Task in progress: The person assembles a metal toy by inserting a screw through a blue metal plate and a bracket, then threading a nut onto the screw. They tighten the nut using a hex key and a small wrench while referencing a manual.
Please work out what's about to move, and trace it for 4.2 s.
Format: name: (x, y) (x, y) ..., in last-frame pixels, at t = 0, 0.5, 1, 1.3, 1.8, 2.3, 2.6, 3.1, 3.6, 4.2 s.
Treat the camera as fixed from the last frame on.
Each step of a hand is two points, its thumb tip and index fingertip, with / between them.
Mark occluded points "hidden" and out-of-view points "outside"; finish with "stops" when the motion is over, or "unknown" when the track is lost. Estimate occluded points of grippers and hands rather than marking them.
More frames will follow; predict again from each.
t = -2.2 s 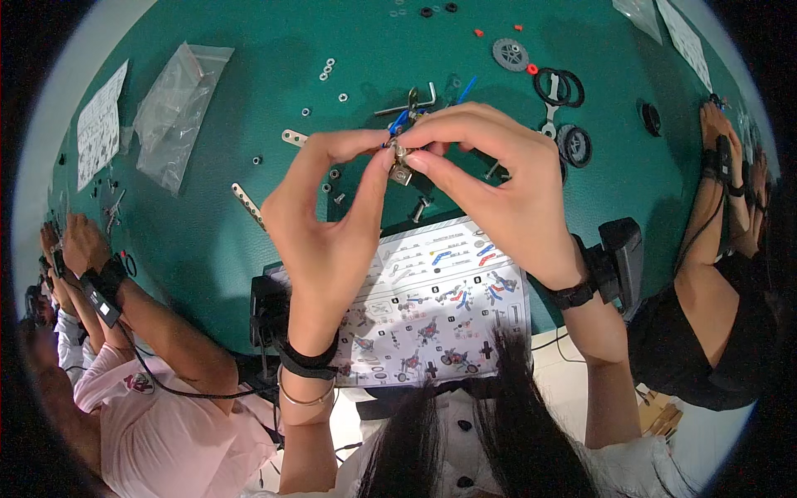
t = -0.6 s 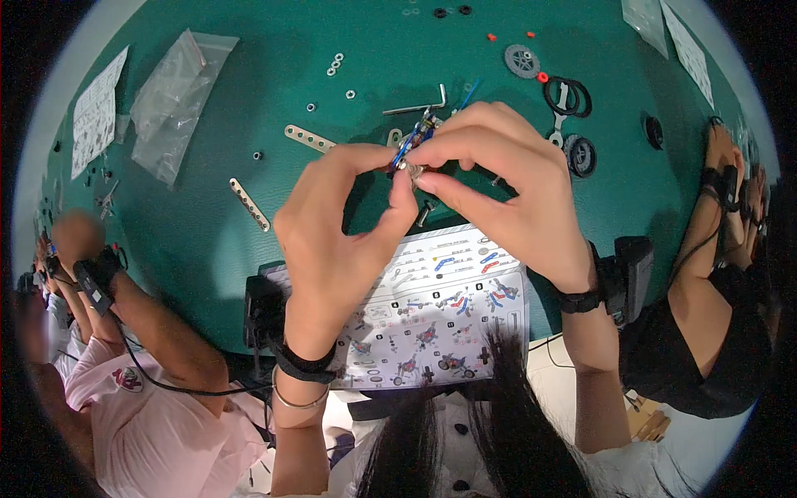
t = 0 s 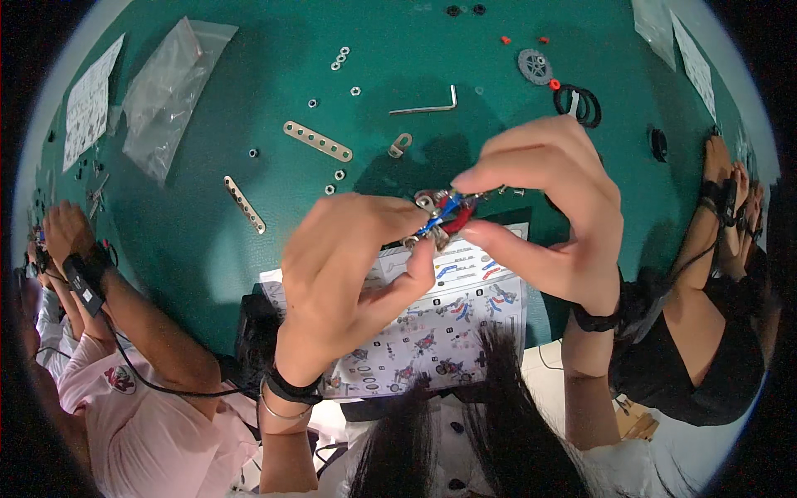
metal toy assembly with blue and red plates: (446, 214) (447, 220) (442, 217) (439, 211) (431, 210) (439, 218) (449, 224) (452, 222) (460, 225) (470, 224)
left hand: (414, 241)/(414, 218) (420, 239)/(415, 213) (414, 217)/(415, 195) (415, 213)/(415, 190) (412, 211)/(412, 190) (420, 221)/(415, 198) (426, 238)/(425, 216) (422, 242)/(420, 215) (432, 244)/(433, 218) (436, 240)/(444, 218)
right hand: (474, 225)/(472, 182) (456, 228)/(451, 208) (455, 206)/(455, 194) (454, 198)/(453, 184) (448, 196)/(445, 183) (451, 211)/(447, 196) (455, 231)/(452, 210) (459, 230)/(460, 209) (470, 235)/(468, 214) (477, 234)/(475, 209)

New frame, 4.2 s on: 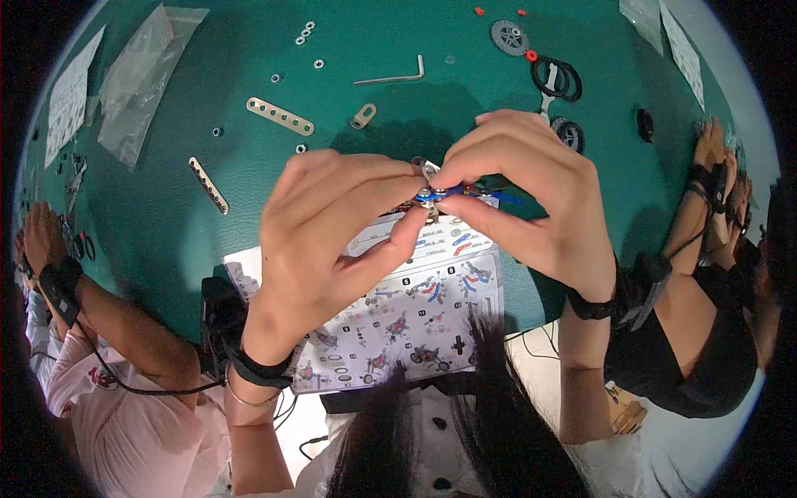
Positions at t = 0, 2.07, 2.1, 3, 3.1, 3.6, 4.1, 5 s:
metal toy assembly with blue and red plates: (443, 195) (426, 232) (426, 232) (435, 241) (439, 244) (434, 244) (424, 227) (401, 203)
left hand: (408, 215)/(414, 189) (416, 235)/(409, 218) (415, 235)/(408, 218) (417, 239)/(414, 220) (412, 242)/(416, 225) (415, 240)/(423, 225) (415, 235)/(420, 222) (368, 187)/(372, 169)
right hand: (451, 206)/(448, 178) (439, 212)/(438, 204) (439, 212)/(437, 203) (447, 217)/(448, 209) (451, 228)/(450, 217) (449, 225)/(442, 215) (445, 215)/(438, 213) (429, 177)/(419, 184)

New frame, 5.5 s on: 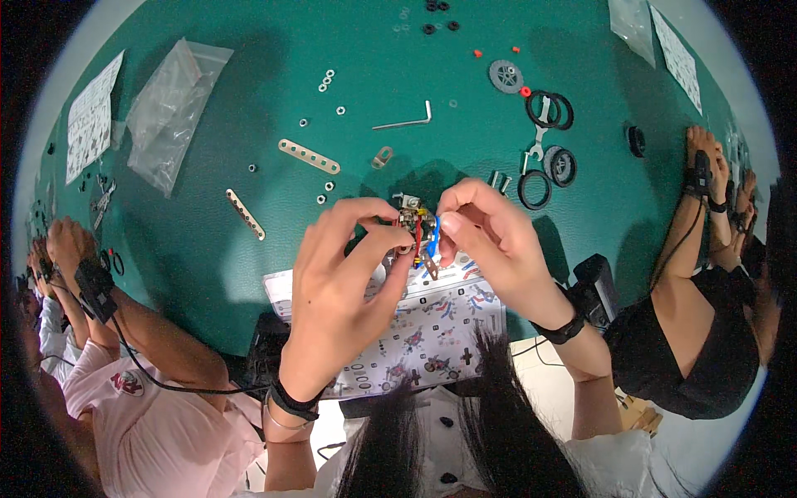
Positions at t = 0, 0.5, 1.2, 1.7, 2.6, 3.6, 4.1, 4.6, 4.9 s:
metal toy assembly with blue and red plates: (420, 232) (418, 226) (416, 227) (410, 226) (376, 140) (409, 188) (419, 190) (424, 199) (421, 203)
illustrated instruction sheet: (401, 326) (401, 326) (401, 326) (401, 326) (396, 326) (419, 314) stops
left hand: (401, 260)/(404, 240) (392, 256)/(398, 251) (394, 271)/(376, 240) (408, 259)/(389, 185) (357, 152)/(370, 98) (414, 203)/(394, 155) (405, 193)/(403, 178) (411, 194)/(413, 177) (409, 204)/(412, 185)
right hand: (443, 223)/(439, 220) (442, 220)/(441, 215) (446, 213)/(442, 211) (442, 227)/(445, 206) (418, 168)/(428, 145) (433, 182)/(438, 172) (430, 179)/(438, 170) (436, 187)/(446, 186) (441, 202)/(443, 196)

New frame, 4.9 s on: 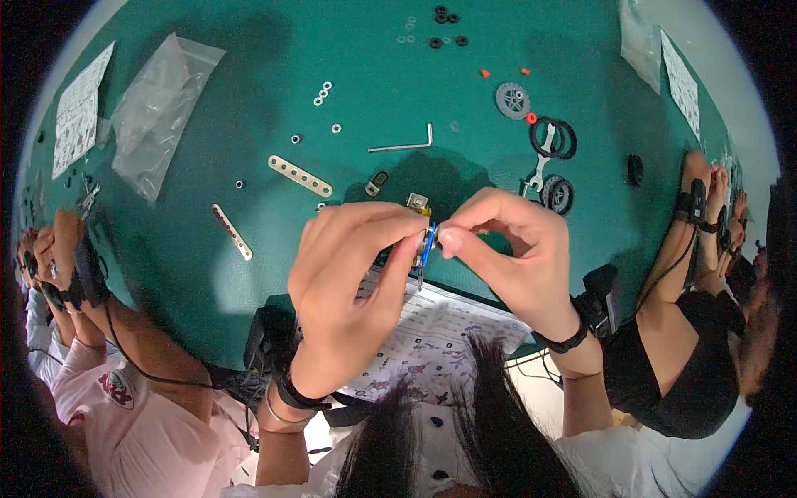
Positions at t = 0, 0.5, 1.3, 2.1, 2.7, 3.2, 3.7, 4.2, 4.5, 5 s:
metal toy assembly with blue and red plates: (422, 239) (423, 241) (409, 265) (413, 248) (417, 249) (403, 258) (398, 252) (348, 288) (299, 291) (349, 284)
left hand: (409, 239)/(415, 223) (406, 249)/(412, 231) (408, 268)/(415, 251) (399, 274)/(398, 284) (410, 281)/(413, 272) (411, 283)/(407, 269) (400, 299)/(403, 281) (359, 349)/(356, 365) (303, 322)/(290, 340) (360, 312)/(360, 319)
right hand: (443, 240)/(444, 231) (437, 251)/(436, 235) (434, 266)/(434, 238) (435, 275)/(436, 248) (438, 281)/(440, 260) (438, 282)/(436, 263) (447, 239)/(444, 225) (414, 222)/(410, 202) (351, 230)/(347, 212) (352, 234)/(345, 220)

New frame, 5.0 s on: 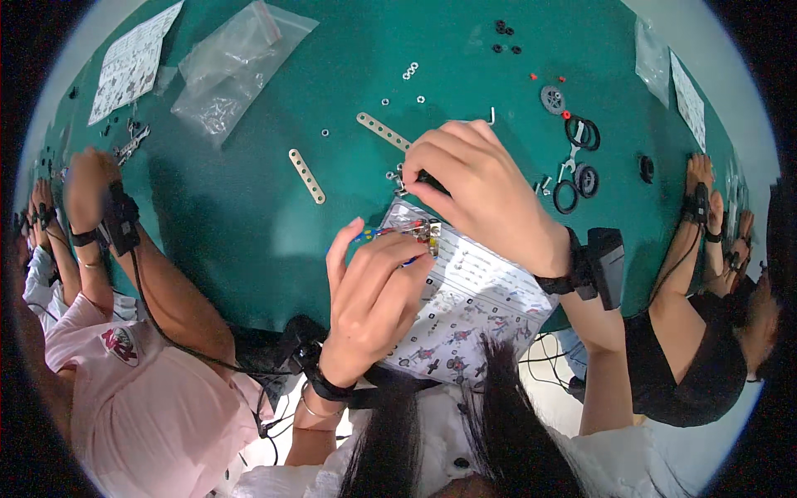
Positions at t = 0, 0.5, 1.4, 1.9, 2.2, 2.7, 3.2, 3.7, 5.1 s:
metal toy assembly with blue and red plates: (413, 235) (408, 237) (423, 268) (422, 264) stops
black spacer with metal brackets: (421, 178) (431, 185) (441, 268) (440, 264) (440, 269) (440, 280) stops
left hand: (417, 266)/(423, 266) (415, 276)/(424, 267) (433, 295)/(422, 286) (427, 292)/(418, 278) (433, 299)/(425, 286) (434, 311)/(430, 295) stops
right hand: (419, 191)/(418, 175) (451, 200)/(431, 163) (451, 278)/(437, 254) (451, 273)/(441, 246) (449, 276)/(445, 250) (457, 286)/(451, 261) (457, 289)/(450, 264) (453, 280)/(446, 261) (458, 285)/(454, 270)

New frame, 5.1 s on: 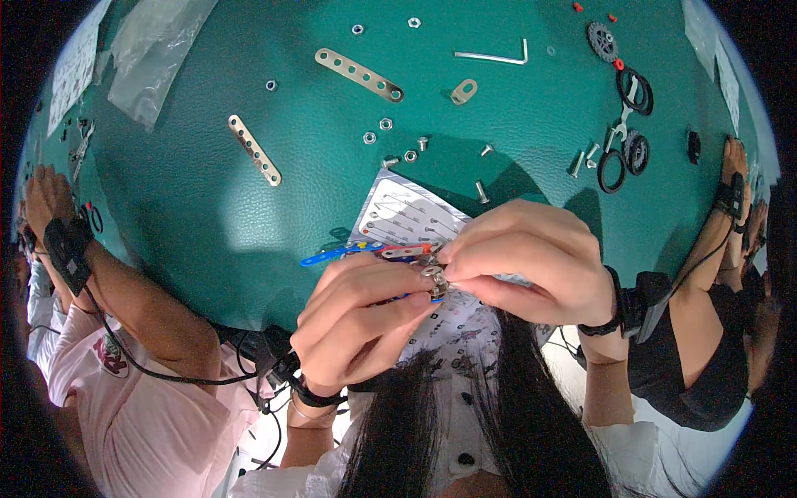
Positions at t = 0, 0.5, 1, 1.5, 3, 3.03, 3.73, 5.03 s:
black spacer with metal brackets: (436, 274) (432, 275) (438, 274) (446, 266) (457, 270) (457, 270) (448, 270) (448, 274)
small silver hex nut: (413, 22) (413, 22) (413, 22) (413, 22) (451, 293) (451, 293) hidden hidden
right hand: (459, 284)/(454, 270) (456, 281)/(448, 264) (458, 292)/(438, 257) (477, 91)/(477, 68) (474, 307)/(476, 293) (474, 308)/(476, 293) (454, 294)/(456, 275) (465, 299)/(460, 286)

